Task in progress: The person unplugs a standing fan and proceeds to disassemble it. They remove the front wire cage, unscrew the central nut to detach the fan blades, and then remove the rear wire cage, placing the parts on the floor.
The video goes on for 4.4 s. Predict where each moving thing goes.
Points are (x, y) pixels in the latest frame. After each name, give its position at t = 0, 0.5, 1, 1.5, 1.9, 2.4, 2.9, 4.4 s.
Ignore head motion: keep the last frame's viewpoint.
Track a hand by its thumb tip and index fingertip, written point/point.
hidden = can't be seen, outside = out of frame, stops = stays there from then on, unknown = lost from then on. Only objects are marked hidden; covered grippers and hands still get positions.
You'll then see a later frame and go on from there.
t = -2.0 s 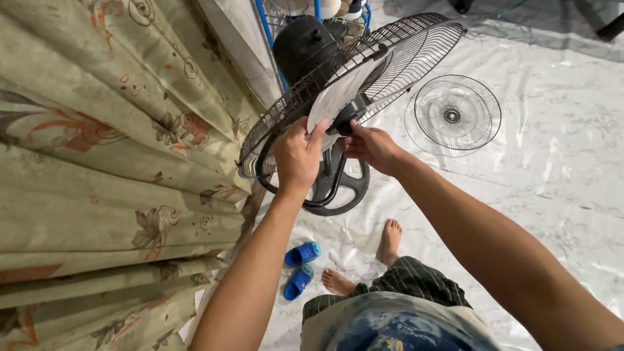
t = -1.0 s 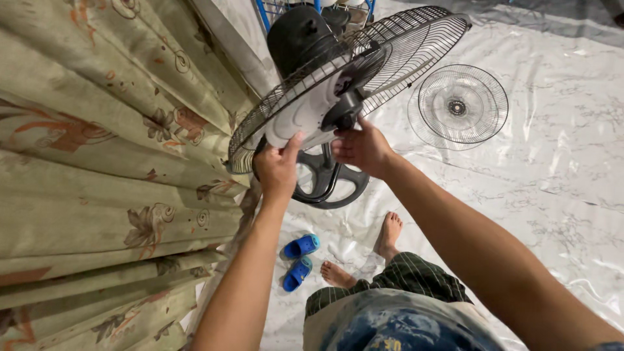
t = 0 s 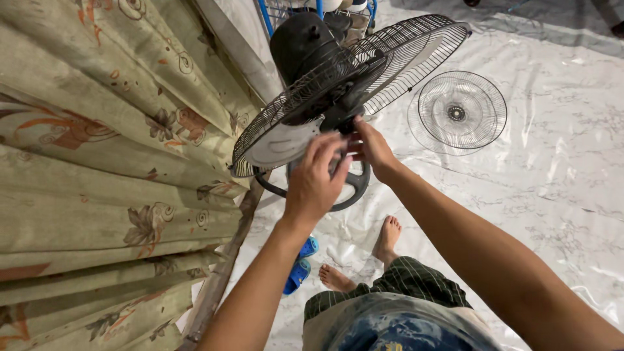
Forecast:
left hand: (347, 159)/(336, 143) (322, 170)/(298, 140) (346, 150)/(336, 124) (337, 173)/(324, 145) (346, 149)/(341, 117) (338, 179)/(317, 142) (358, 154)/(361, 131) (336, 152)/(326, 115)
right hand: (361, 118)/(346, 131) (348, 128)/(350, 132) (359, 120)/(344, 137) (356, 123)/(343, 141) (353, 126)/(344, 138) (354, 124)/(343, 136) (360, 124)/(339, 133) (353, 122)/(344, 137)

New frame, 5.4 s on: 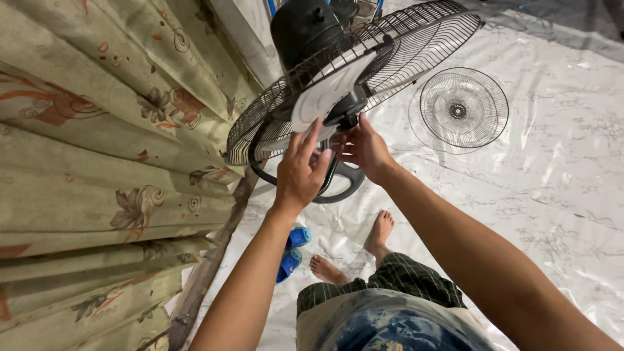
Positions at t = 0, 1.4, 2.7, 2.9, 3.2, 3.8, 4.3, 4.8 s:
left hand: (328, 151)/(319, 118) (344, 153)/(330, 113) (337, 162)/(317, 124) (337, 167)/(310, 128) (338, 182)/(322, 157) (334, 141)/(320, 110) (325, 164)/(303, 143) (330, 129)/(321, 108)
right hand: (363, 115)/(339, 132) (354, 120)/(349, 131) (359, 120)/(355, 126) (369, 116)/(345, 133) (358, 118)/(352, 128) (366, 118)/(355, 133) (358, 118)/(353, 124) (357, 120)/(351, 125)

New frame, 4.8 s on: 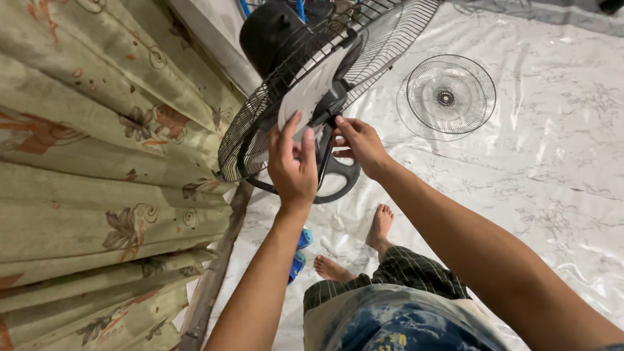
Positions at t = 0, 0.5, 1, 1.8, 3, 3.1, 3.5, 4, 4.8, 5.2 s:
black plastic blade nut: (334, 120) (332, 120) (334, 120) (338, 119) (371, 117) (387, 106) (405, 57) (372, 45) (369, 45) (428, 62)
black standing fan with rear wire cage: (292, 62) (292, 62) (292, 62) (292, 62) (303, 59) (300, 60) (301, 69) (305, 62) (294, 61) (296, 60)
left hand: (310, 131)/(299, 111) (342, 164)/(331, 144) (320, 132)/(306, 112) (311, 134)/(300, 114) (305, 144)/(275, 141) (312, 141)/(285, 134) (315, 133)/(308, 136) (310, 124)/(299, 115) (302, 122)/(298, 113) (295, 123)/(297, 136)
right hand: (341, 119)/(336, 124) (339, 118)/(335, 125) (339, 121)/(334, 131) (345, 111)/(335, 131) (374, 122)/(370, 118) (388, 116)/(388, 100) (398, 63)/(419, 35) (380, 53)/(385, 29) (379, 61)/(379, 29) (418, 76)/(443, 52)

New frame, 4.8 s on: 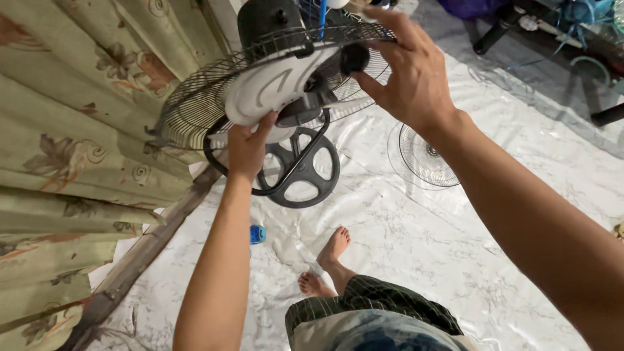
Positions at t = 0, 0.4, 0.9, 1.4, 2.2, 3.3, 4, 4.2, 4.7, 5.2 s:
black plastic blade nut: (354, 59) (402, 95) (340, 166) (311, 134) hidden hidden hidden (319, 125) (406, 178) (440, 196)
black standing fan with rear wire cage: (281, 51) (286, 54) (290, 61) (291, 60) (313, 56) (310, 61) (310, 62) (308, 61) (283, 111) (283, 111)
left hand: (273, 114)/(273, 106) (268, 115)/(269, 130) (254, 166)/(238, 159) (317, 73)/(296, 25) (299, 36)/(281, 1) (303, 46)/(283, 13) (298, 48)/(275, 17) (294, 52)/(274, 13) (390, 159)/(394, 141) (431, 176)/(427, 165)
right hand: (360, 78)/(366, 47) (392, 104)/(419, 89) (341, 142)/(330, 148) (298, 113)/(298, 128) (297, 104)/(295, 112) (291, 103)/(299, 105) (298, 105)/(297, 111) (314, 118)/(312, 118) (419, 177)/(415, 171) (451, 185)/(462, 181)

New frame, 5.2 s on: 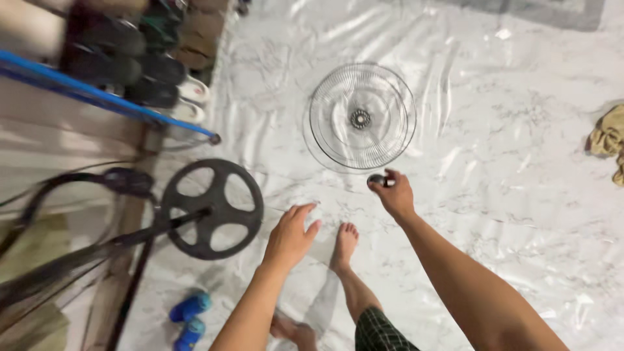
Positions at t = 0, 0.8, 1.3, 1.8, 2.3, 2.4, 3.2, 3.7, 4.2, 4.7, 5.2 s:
silver three-blade fan propeller: (6, 320) (6, 320) (6, 320) (17, 337) (33, 321) (40, 314) (62, 306) (81, 312) (54, 333) (76, 302) (83, 296)
black plastic blade nut: (377, 181) (370, 130) stops
black standing fan with rear wire cage: (107, 249) (107, 249) (107, 249) (107, 249) (37, 230) (40, 226) (35, 230) (39, 245) outside (3, 259) (2, 268)
left hand: (319, 219)/(314, 201) (296, 233)/(288, 219) outside (59, 333)/outside (56, 331)/(17, 311) (57, 342)/(12, 317) (66, 329)/(38, 296) (72, 344)/(58, 318) (56, 350)/(23, 333) (78, 333)/(52, 299) (81, 328)/(57, 296)
right hand: (371, 184)/(386, 170) (358, 185)/(355, 173) outside (66, 333)/(11, 314) (50, 335)/(27, 299) (77, 317)/(70, 287) (78, 314)/(64, 280) (104, 314)/(116, 284) (73, 337)/(78, 306) (98, 308)/(99, 284) (112, 296)/(117, 275)

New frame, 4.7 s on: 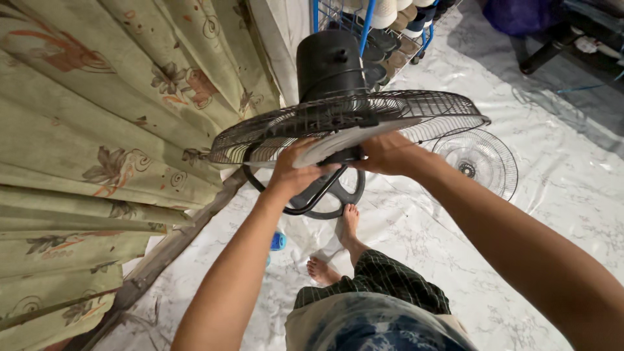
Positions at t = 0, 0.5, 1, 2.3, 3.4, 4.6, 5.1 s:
silver three-blade fan propeller: (343, 153) (339, 153) (338, 147) (322, 198) (534, 199) outside outside
black standing fan with rear wire cage: (334, 101) (330, 106) (329, 99) (352, 109) stops
left hand: (338, 171)/(326, 143) (337, 170)/(328, 143) (342, 162)/(333, 138) (320, 204)/(316, 195) (511, 213)/(488, 186) (448, 7)/(423, 17) (427, 30)/(399, 46)
right hand: (352, 165)/(357, 152) (354, 165)/(357, 156) (362, 135)/(366, 133) (377, 209)/(361, 188) (534, 194)/(534, 186) outside outside

